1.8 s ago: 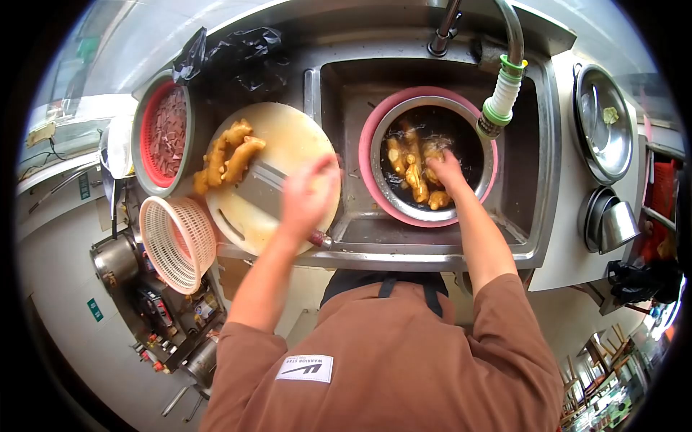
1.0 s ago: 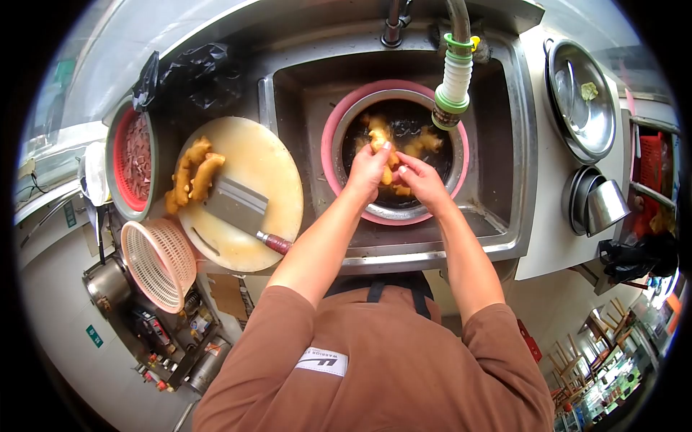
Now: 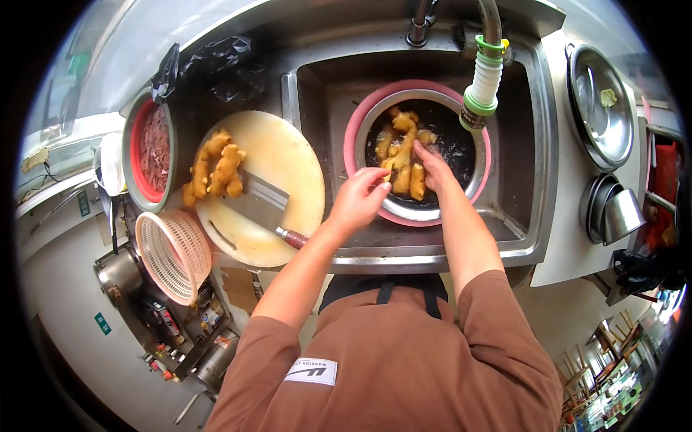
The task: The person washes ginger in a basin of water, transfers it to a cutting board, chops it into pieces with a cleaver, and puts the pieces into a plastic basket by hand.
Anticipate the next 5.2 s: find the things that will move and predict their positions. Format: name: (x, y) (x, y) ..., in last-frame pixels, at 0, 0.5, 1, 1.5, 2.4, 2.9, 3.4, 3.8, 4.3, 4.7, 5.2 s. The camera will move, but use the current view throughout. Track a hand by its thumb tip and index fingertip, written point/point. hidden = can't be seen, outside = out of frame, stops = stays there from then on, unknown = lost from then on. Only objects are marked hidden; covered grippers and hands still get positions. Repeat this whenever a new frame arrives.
lumpy ginger cluster: (411, 162) (432, 153) (429, 153) (389, 159) (256, 137) (260, 144) stops
large branched ginger bunch: (402, 127) (402, 127) (402, 127) (402, 127) (402, 127) (391, 169) (364, 157) (337, 167) (364, 191) (354, 212) (348, 227)
left hand: (387, 186)/(388, 173) (435, 194)/(410, 166) (419, 180)/(412, 142) (381, 149)/(386, 161) (270, 146)/(240, 135) (346, 170)/(344, 157) (392, 166)/(389, 158) (352, 171)/(351, 162) (366, 157)/(382, 151) (379, 180)/(383, 168) (374, 198)/(371, 172)
right hand: (415, 140)/(415, 139) (435, 143)/(432, 138) (434, 144)/(427, 137) (417, 176)/(428, 157) (432, 150)/(442, 133) (419, 181)/(419, 154) (420, 146)/(420, 132) (397, 176)/(406, 141) (407, 191)/(409, 147) (416, 174)/(431, 144) (394, 198)/(397, 152)

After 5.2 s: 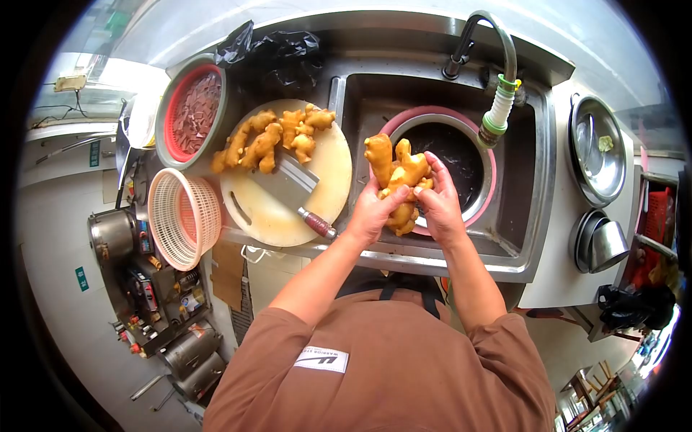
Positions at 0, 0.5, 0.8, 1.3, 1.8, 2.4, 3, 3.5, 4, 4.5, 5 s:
knobbly ginger root: (263, 147) (263, 147) (263, 147) (263, 147) (262, 130) (246, 144) (246, 144) (246, 144) (246, 144) hidden hidden
large branched ginger bunch: (398, 180) (393, 179) (391, 179) (314, 169) (278, 147) (261, 142) stops
left hand: (404, 184)/(401, 167) (387, 175)/(397, 170) (393, 185)/(393, 171) (315, 180)/(321, 165) (262, 155)/(233, 129) (270, 179)/(270, 171) (258, 242)/(254, 234) (292, 326)/(289, 324) (275, 334)/(275, 333) (230, 356)/(238, 359) (229, 353)/(231, 352)
right hand: (417, 190)/(424, 156) (415, 180)/(421, 154) (408, 187)/(413, 157) (399, 164)/(403, 149) (384, 198)/(385, 187) (339, 181)/(342, 173) (437, 192)/(445, 171) (434, 176)/(434, 166) (327, 213)/(334, 215) (172, 318)/(184, 322) (172, 290)/(171, 284)

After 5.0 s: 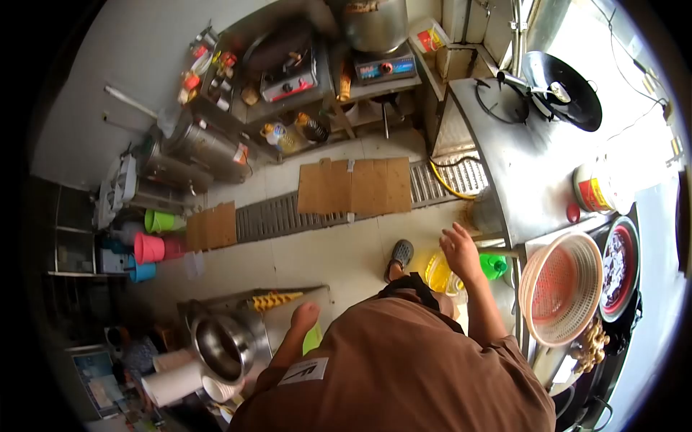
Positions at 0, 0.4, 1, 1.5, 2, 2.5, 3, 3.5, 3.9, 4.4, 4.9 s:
left hand: (317, 306)/(312, 301) (314, 237)/(313, 239) (352, 119)/(350, 123) (404, 87)/(395, 90) (518, 60)/(517, 72) (619, 75)/(620, 77) unknown
right hand: (442, 242)/(445, 231) (461, 189)/(465, 182) (465, 133)/(472, 135) (486, 167)/(488, 172) (567, 170)/(555, 149) (571, 139)/(578, 141) (643, 140)/(644, 145) unknown

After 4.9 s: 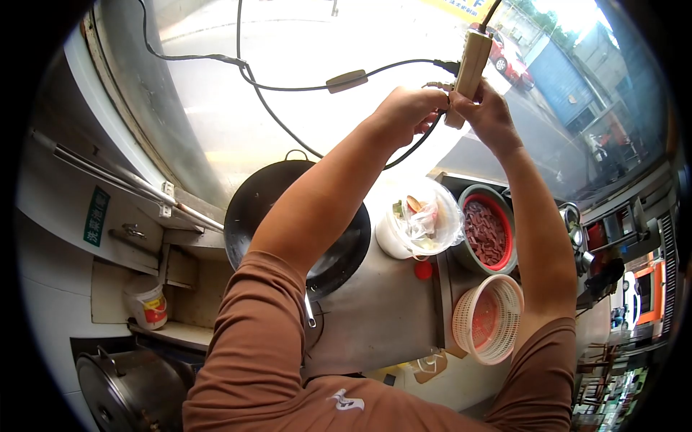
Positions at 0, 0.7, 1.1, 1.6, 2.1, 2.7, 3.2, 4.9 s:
black plug with cord: (443, 106) (441, 107) (439, 107) (440, 107) (443, 109) (439, 107) (429, 125) hidden
left hand: (450, 101)/(446, 104) (448, 96)/(447, 97) (446, 99)/(446, 98) (445, 101)/(446, 96) (444, 102)/(444, 97) (441, 101)/(439, 98) (423, 129)/(417, 121) outside
right hand: (452, 92)/(458, 79) (450, 95)/(456, 81) (449, 96)/(454, 83) (448, 94)/(454, 83) (450, 97)/(450, 87) (443, 99)/(444, 85) (453, 94)/(476, 82) unknown

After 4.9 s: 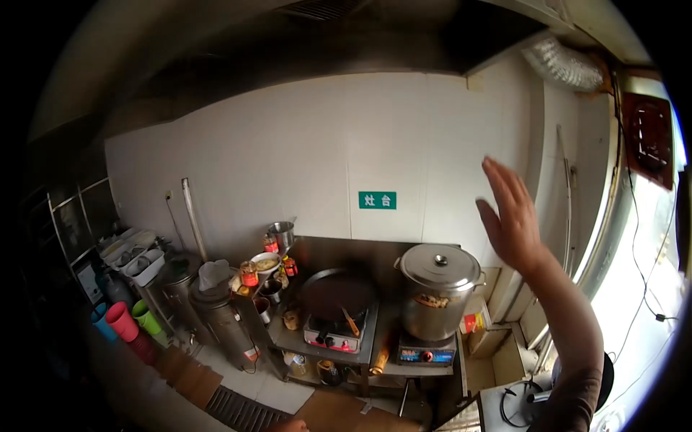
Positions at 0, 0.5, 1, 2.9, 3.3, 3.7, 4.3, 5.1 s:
left hand: (307, 429)/(304, 428) (239, 417)/(238, 421) (234, 422)/(235, 426) (186, 424)/(189, 426) outside outside outside unknown
right hand: (485, 202)/(488, 163) outside (233, 71)/(238, 42) (110, 164)/(110, 155) (171, 358)/(171, 358) (235, 396)/(238, 396) outside unknown

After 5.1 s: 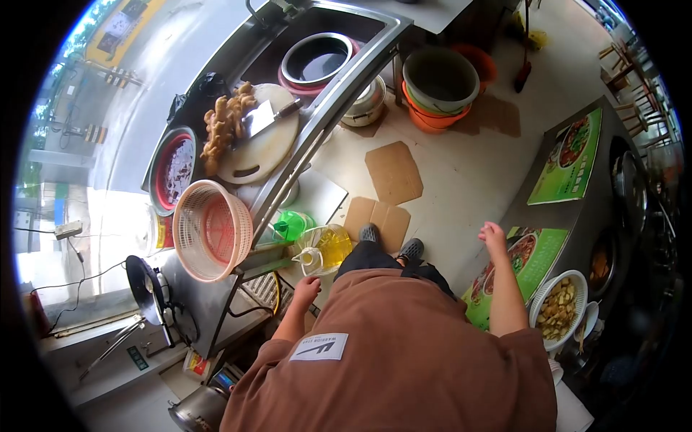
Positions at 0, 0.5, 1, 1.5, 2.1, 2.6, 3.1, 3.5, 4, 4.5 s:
cleaver with reddish handle: (258, 119) (258, 119) (258, 119) (258, 121) (280, 107) (269, 77) (255, 114) (252, 127) (254, 137) (243, 127)
small elongated ginger piece: hidden (239, 126) (239, 126) (239, 126) (245, 120) (260, 141) (268, 150) (266, 149) (265, 149) (263, 144)
left hand: (319, 279)/(320, 279) (317, 241)/(318, 243) (311, 192)/(313, 196) (262, 154)/(261, 157) (253, 122)/(245, 125) (267, 136)/(266, 145) (272, 147)/(275, 147) (271, 145)/(270, 151) (267, 139)/(267, 147) (266, 139)/(266, 142)
right hand: (484, 224)/(482, 222) (465, 252)/(465, 256) (355, 89)/(353, 88) (285, 114)/(267, 108) (316, 98)/(294, 95) (303, 66)/(293, 65) (276, 91)/(275, 94) (271, 103)/(270, 105) (272, 114)/(277, 112) (264, 107)/(262, 109)

